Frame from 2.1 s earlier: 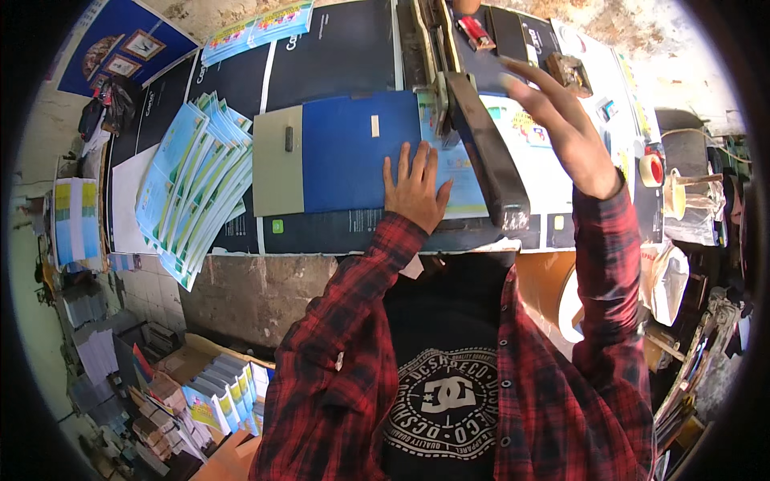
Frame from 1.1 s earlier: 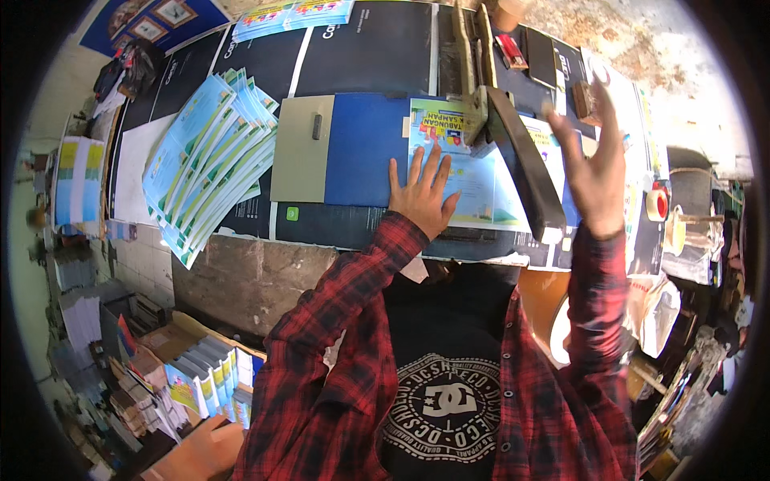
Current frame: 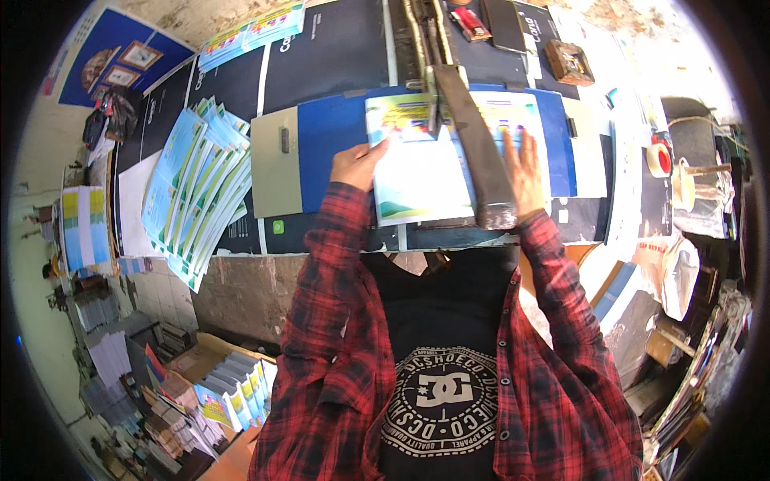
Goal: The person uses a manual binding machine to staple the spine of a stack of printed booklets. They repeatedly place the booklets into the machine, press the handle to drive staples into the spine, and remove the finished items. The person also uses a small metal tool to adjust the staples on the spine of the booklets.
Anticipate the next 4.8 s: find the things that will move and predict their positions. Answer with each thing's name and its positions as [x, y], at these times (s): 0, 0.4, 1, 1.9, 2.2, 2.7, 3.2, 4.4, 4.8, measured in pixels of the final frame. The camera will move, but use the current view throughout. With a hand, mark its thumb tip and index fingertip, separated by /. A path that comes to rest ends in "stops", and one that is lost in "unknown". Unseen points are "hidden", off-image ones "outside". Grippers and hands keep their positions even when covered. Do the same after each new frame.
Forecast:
long metal stapler handle: [476, 147] [476, 147] [476, 147] [457, 109] [437, 143] stops
light blue printed booklet: [457, 156] [401, 147] [419, 146] [410, 146] [412, 145] [405, 148] [374, 154] [356, 187] [190, 208]
light blue printed booklet: [624, 168] [624, 168] [624, 168] [624, 168] [624, 168] [624, 168] [624, 168] [624, 168] [612, 180]
left hand: [384, 142]/[386, 149] [314, 146]/[316, 152] [414, 182]/[400, 140] [431, 180]/[405, 149] [420, 165]/[397, 110] [414, 167]/[390, 114] [382, 166]/[355, 117] [325, 248]/[351, 217] unknown
right hand: [486, 164]/[509, 130] [427, 167]/[445, 126] [457, 164]/[471, 122] [413, 219]/[417, 142] [525, 118]/[532, 107] [490, 156]/[517, 128] [453, 156]/[473, 130] [392, 99]/[428, 57] [611, 192]/[635, 200]

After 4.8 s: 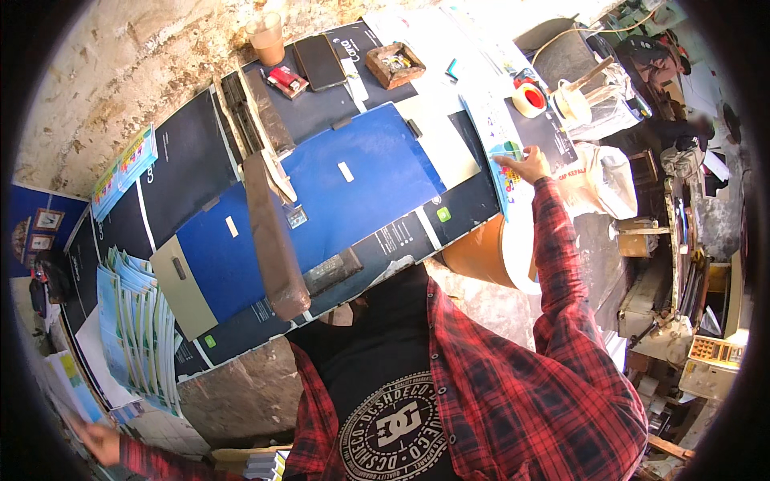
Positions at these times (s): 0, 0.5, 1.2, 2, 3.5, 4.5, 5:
light blue printed booklet: [142, 350] [73, 401] stops
light blue printed booklet: [496, 144] [497, 148] [495, 149] [468, 258] [327, 261] [355, 192] [349, 190]
right hand: [500, 156]/[529, 149] [487, 155]/[526, 148] [481, 154]/[527, 158] [494, 246]/[505, 225] [381, 219]/[402, 225] [337, 186]/[346, 154] [319, 197]/[326, 156]

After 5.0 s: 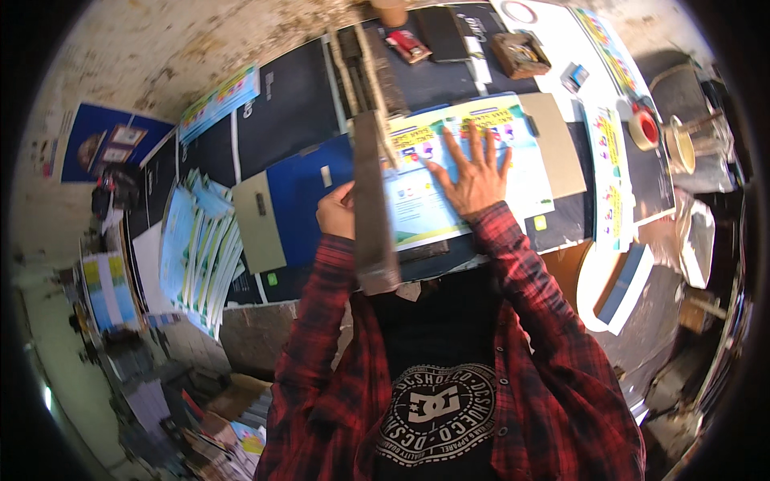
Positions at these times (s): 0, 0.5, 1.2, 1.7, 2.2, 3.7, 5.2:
long metal stapler handle: [373, 202] [373, 202] [369, 190] [379, 197] [379, 197] [379, 197] [394, 148]
light blue printed booklet: [460, 171] [468, 165] [458, 166] [471, 149] [452, 157] [370, 191] [382, 179]
left hand: [359, 198]/[359, 191] [416, 211]/[394, 180] [417, 209]/[394, 179] [415, 207]/[404, 174] [403, 208]/[388, 177] [292, 200]/[303, 200] [401, 213]/[369, 185]
right hand: [428, 168]/[445, 130] [439, 137]/[454, 93] [384, 221]/[395, 145] [517, 152]/[547, 115] [499, 155]/[519, 123] [396, 200]/[412, 161] [375, 232]/[370, 180]

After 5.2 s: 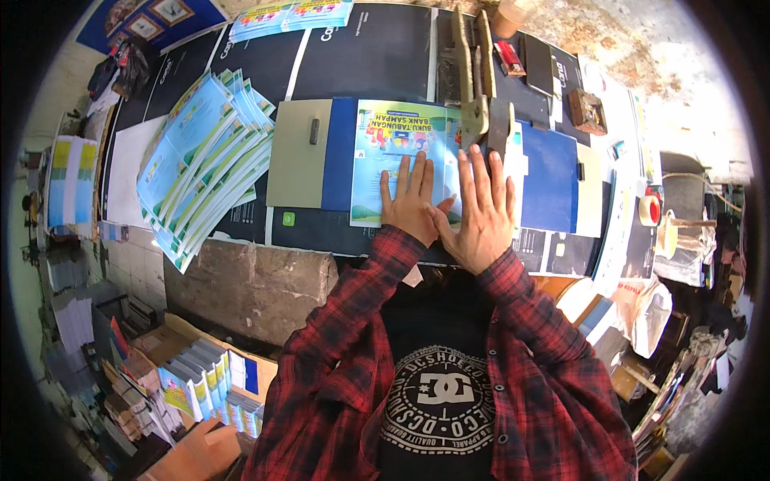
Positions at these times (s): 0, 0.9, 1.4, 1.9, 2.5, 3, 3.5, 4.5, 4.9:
long metal stapler handle: [497, 142] [526, 170] [526, 170] [497, 148] [521, 180] stops
light blue printed booklet: [438, 165] [417, 169] [400, 170] [398, 171] [396, 183] [85, 153] [72, 183] stops
light blue printed booklet: [618, 222] [618, 222] [618, 222] [618, 222] [618, 222] [607, 233] [603, 233] [587, 272] [508, 221]
left hand: [448, 203]/[426, 165] [413, 182]/[396, 125] [431, 210]/[414, 150] [437, 224]/[421, 165] [376, 240]/[406, 208] [60, 232]/[58, 224] [253, 244]/[248, 213] [578, 285]/[599, 211] [459, 217]/[458, 209]
right hand: [441, 211]/[464, 159] [486, 185]/[501, 166] [474, 188]/[488, 167] [461, 151]/[502, 77] [499, 106]/[474, 99] [606, 236]/[627, 244] [588, 238]/[613, 246] [608, 282]/[618, 286] [505, 189]/[514, 168]

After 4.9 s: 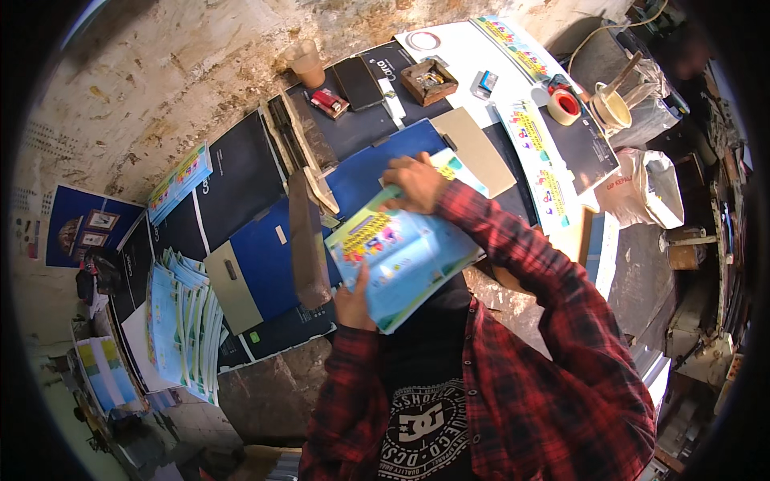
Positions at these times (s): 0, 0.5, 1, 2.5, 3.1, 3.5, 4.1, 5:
long metal stapler handle: [307, 239] [307, 239] [307, 239] [307, 239] [307, 239] [290, 233] [301, 246] [301, 246]
light blue printed booklet: [407, 238] [372, 219] [386, 202] [386, 202] [373, 211] [369, 210] [371, 208] [341, 227]
left hand: [364, 265]/[367, 255] [288, 256]/[294, 252] [300, 240]/[300, 241] [339, 252]/[315, 233] [355, 252]/[329, 230] [358, 250]/[331, 232] [356, 250]/[342, 228] [345, 256]/[320, 234]
right hand: [388, 213]/[389, 188] [369, 216]/[376, 184] [379, 200]/[388, 170] [357, 210]/[359, 177] [409, 174]/[404, 148] [277, 260]/[290, 187] [387, 163]/[403, 127] [327, 174]/[326, 111]

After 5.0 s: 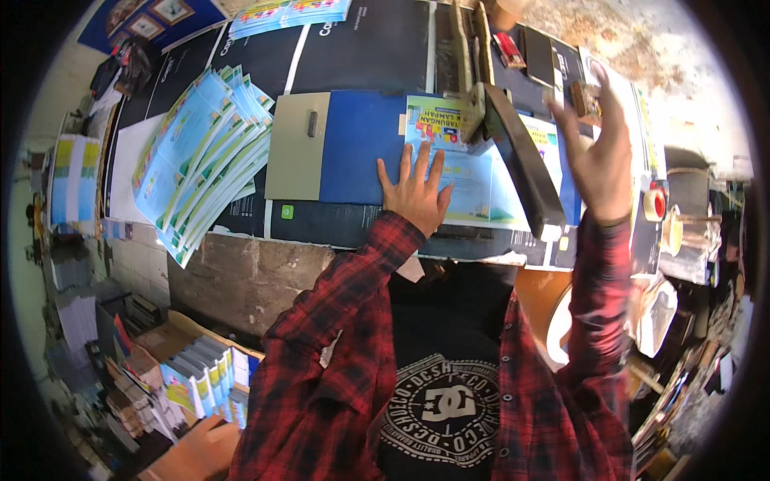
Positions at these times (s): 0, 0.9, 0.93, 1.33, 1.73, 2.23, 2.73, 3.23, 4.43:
long metal stapler handle: [526, 164] [526, 164] [526, 164] [526, 164] [526, 164] [526, 164] [526, 164] [503, 132] [531, 158]
light blue printed booklet: [484, 164] [473, 164] [475, 165] [450, 163] [419, 157] [429, 158] [436, 162] [443, 159] [407, 160]
left hand: [445, 188]/[436, 153] [406, 159]/[378, 145] [408, 155]/[383, 145] [360, 145]/[363, 149] [322, 143]/[323, 146] [332, 145]/[322, 140] [438, 195]/[422, 155] [450, 196]/[431, 157] [399, 169]/[383, 117]
right hand: [541, 118]/[582, 77] [518, 166]/[546, 139] [516, 173]/[542, 147] [472, 178]/[495, 150] [435, 175]/[462, 146] [446, 177]/[475, 144] [498, 165]/[515, 140] [442, 188]/[485, 127] [502, 169]/[493, 160]

